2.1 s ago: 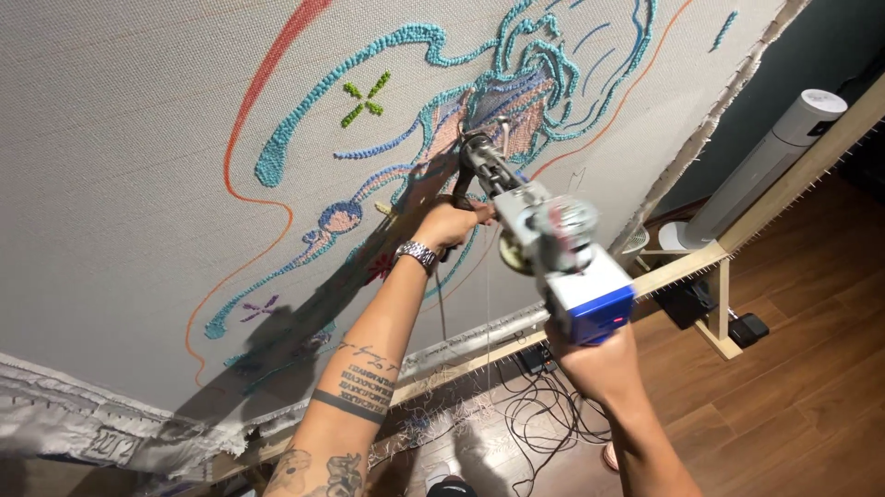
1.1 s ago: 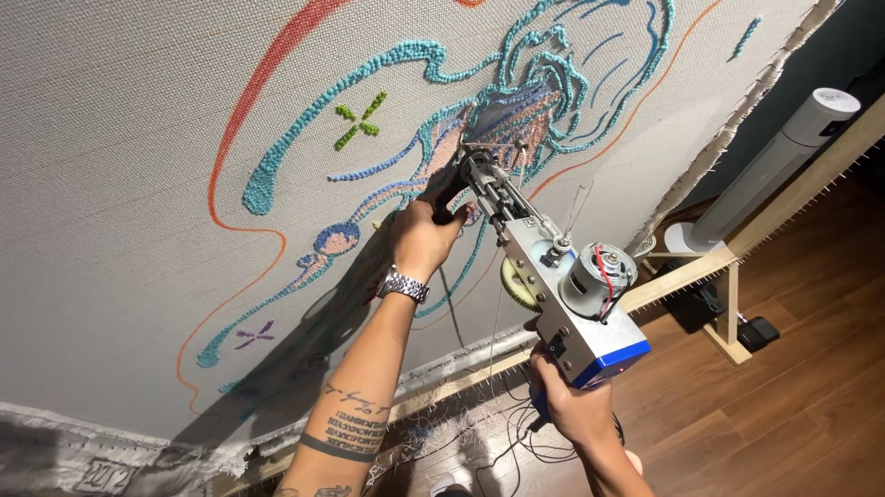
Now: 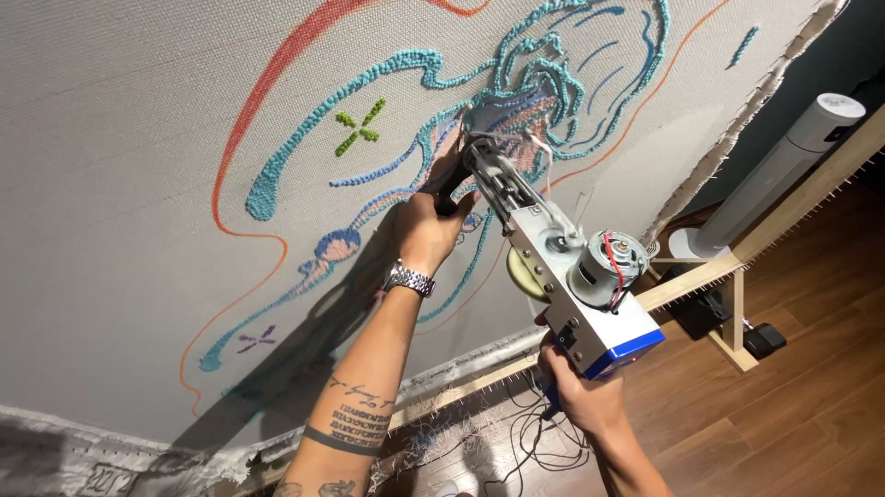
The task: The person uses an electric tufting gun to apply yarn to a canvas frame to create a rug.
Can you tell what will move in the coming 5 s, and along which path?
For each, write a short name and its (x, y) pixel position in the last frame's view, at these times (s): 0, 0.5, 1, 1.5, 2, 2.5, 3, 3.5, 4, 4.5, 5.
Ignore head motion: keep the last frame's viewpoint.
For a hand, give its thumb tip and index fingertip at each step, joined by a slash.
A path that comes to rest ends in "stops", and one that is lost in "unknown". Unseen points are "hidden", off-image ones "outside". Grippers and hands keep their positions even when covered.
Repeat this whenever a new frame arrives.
silver and blue electric tufting gun: (556, 265) (560, 262) (585, 261) (673, 266) (684, 274) (704, 285) (696, 285) (677, 293) (667, 288) (655, 304) (659, 302)
left hand: (477, 197)/(453, 218) (480, 187)/(458, 205) (497, 210)/(504, 215) (559, 235)/(574, 243) (514, 212)/(530, 223) (469, 176)/(460, 166) (476, 193)/(456, 189) (472, 214)/(468, 212) (558, 285)/(560, 260) (548, 270)/(563, 264) (552, 272)/(562, 270)
right hand: (549, 351)/(550, 337) (562, 348)/(566, 328) (606, 341)/(608, 318) (700, 365)/(694, 336) (711, 377)/(698, 340) (724, 393)/(703, 336) (718, 392)/(700, 345) (704, 400)/(687, 357) (705, 393)/(683, 354) (689, 400)/(658, 357) (696, 397)/(664, 354)

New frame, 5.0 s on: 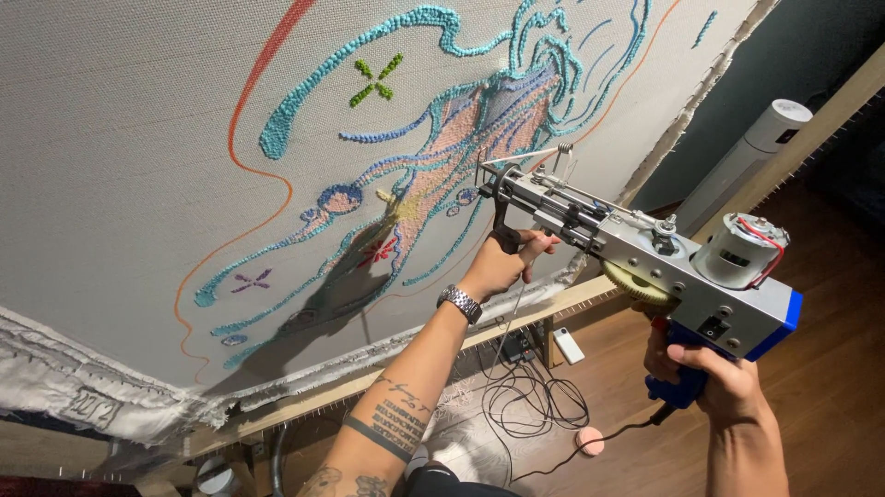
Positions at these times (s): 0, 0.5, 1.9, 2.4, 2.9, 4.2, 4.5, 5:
silver and blue electric tufting gun: (646, 266) (636, 254) (525, 228) (548, 224) (549, 223) (560, 221) (591, 224) (644, 232)
left hand: (546, 237)/(553, 238) (549, 220)/(552, 227) (477, 186)/(452, 202) (478, 169)/(443, 191) (481, 165)/(454, 190) (492, 157)/(466, 182) (509, 180)/(507, 179) (554, 200)/(559, 211)
right hand: (677, 351)/(648, 314) (655, 348)/(634, 312) (528, 314)/(537, 288) (529, 298)/(526, 291) (528, 297)/(526, 279) (556, 307)/(560, 288) (593, 311)/(594, 294) (657, 327)/(644, 289)

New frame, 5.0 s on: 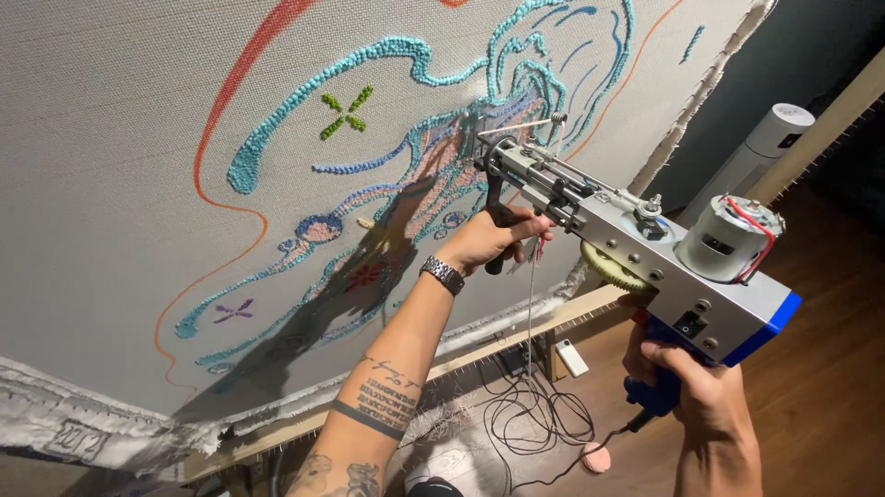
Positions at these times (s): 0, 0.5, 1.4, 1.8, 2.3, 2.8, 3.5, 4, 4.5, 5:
silver and blue electric tufting gun: (632, 250) (642, 256) (682, 264) (675, 276) (667, 271) (648, 255) (622, 241) (596, 224) (568, 211) (567, 212)
left hand: (541, 220)/(548, 230) (548, 229)/(549, 236) (475, 126)/(462, 107) (464, 104)/(443, 96) (446, 108)/(440, 107) (457, 158)/(450, 133) (536, 225)/(531, 212) (528, 209)/(527, 209) (508, 189)/(503, 189) (508, 179)/(511, 177)
right hand: (649, 348)/(635, 308) (656, 355)/(641, 319) (677, 363)/(665, 328) (680, 374)/(665, 332) (678, 376)/(660, 333) (663, 359)/(642, 316) (640, 342)/(626, 306) (610, 320)/(599, 284) (576, 299)/(576, 286) (575, 297)/(573, 276)

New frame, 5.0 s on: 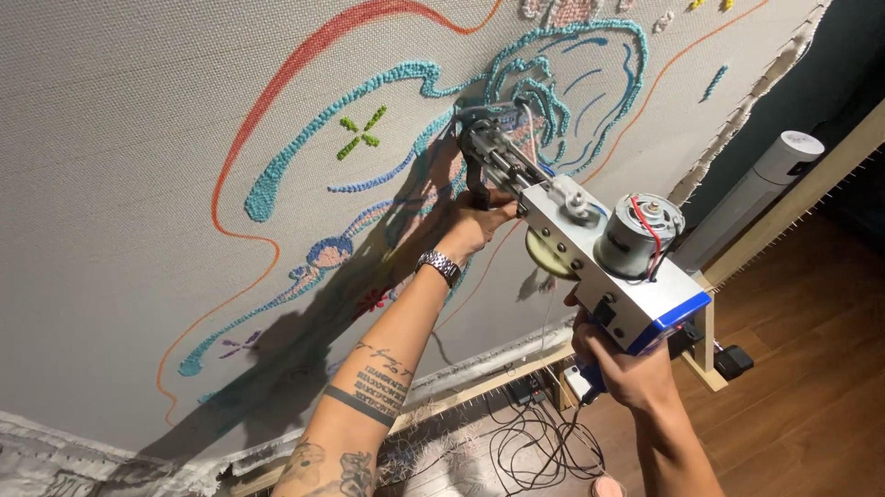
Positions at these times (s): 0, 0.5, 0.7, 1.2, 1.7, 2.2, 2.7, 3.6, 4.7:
silver and blue electric tufting gun: (574, 240) (587, 238) (620, 247) (670, 270) (660, 271) (633, 259) (579, 240) (578, 243) (669, 277)
left hand: (515, 205)/(517, 202) (517, 209)/(511, 202) (520, 230)/(534, 217) (553, 237)/(566, 242) (553, 264)/(551, 267) (548, 257)/(537, 264) (523, 216)/(520, 209) (514, 209)/(514, 201) (566, 237)/(570, 244)
right hand: (582, 331)/(579, 308) (602, 338)/(601, 305) (634, 352)/(618, 309) (687, 386)/(675, 346) (679, 392)/(654, 337) (653, 374)/(638, 338) (593, 345)/(588, 306) (577, 339)/(571, 310) (684, 396)/(661, 345)

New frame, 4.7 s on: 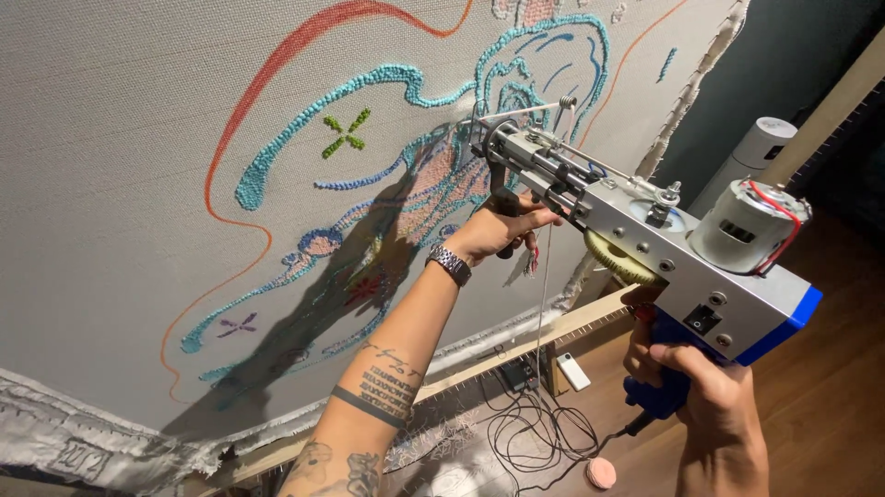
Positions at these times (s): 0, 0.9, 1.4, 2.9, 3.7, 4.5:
silver and blue electric tufting gun: (644, 244) (622, 238) (578, 217) (620, 230) (642, 252) (583, 263)
left hand: (549, 214)/(554, 221) (542, 232)/(539, 232) (529, 209)/(524, 208) (538, 216)/(539, 216) (548, 235)/(549, 232) (511, 263)/(511, 256)
right hand: (662, 350)/(640, 307) (640, 342)/(621, 305) (587, 312)/(575, 279) (636, 335)/(620, 307) (665, 360)/(634, 317) (607, 361)/(584, 326)

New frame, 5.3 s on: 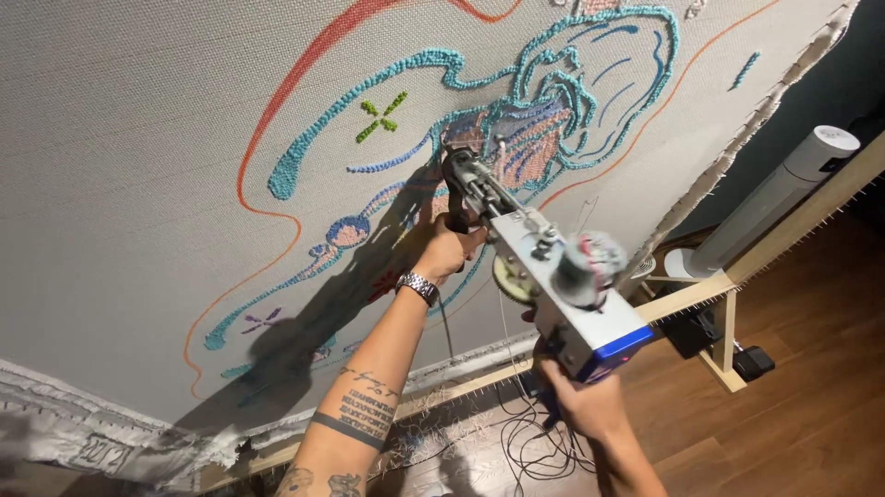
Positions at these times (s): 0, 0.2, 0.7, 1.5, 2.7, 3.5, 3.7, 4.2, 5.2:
silver and blue electric tufting gun: (539, 268) (553, 259) (541, 262) (554, 245) (642, 277) (606, 263) (601, 258) (536, 245) (550, 239)
left hand: (489, 228)/(479, 234) (494, 227)/(486, 221) (487, 223)/(479, 218) (497, 208)/(475, 198) (555, 247)/(551, 246) (536, 251)/(532, 255) (534, 246)/(531, 250) (491, 219)/(490, 221) (499, 203)/(491, 192)
right hand: (548, 362)/(559, 334) (556, 353)/(552, 346) (544, 359)/(543, 352) (550, 336)/(547, 311) (657, 392)/(639, 341) (625, 373)/(610, 331) (619, 368)/(605, 324) (538, 338)/(546, 329) (550, 330)/(547, 311)

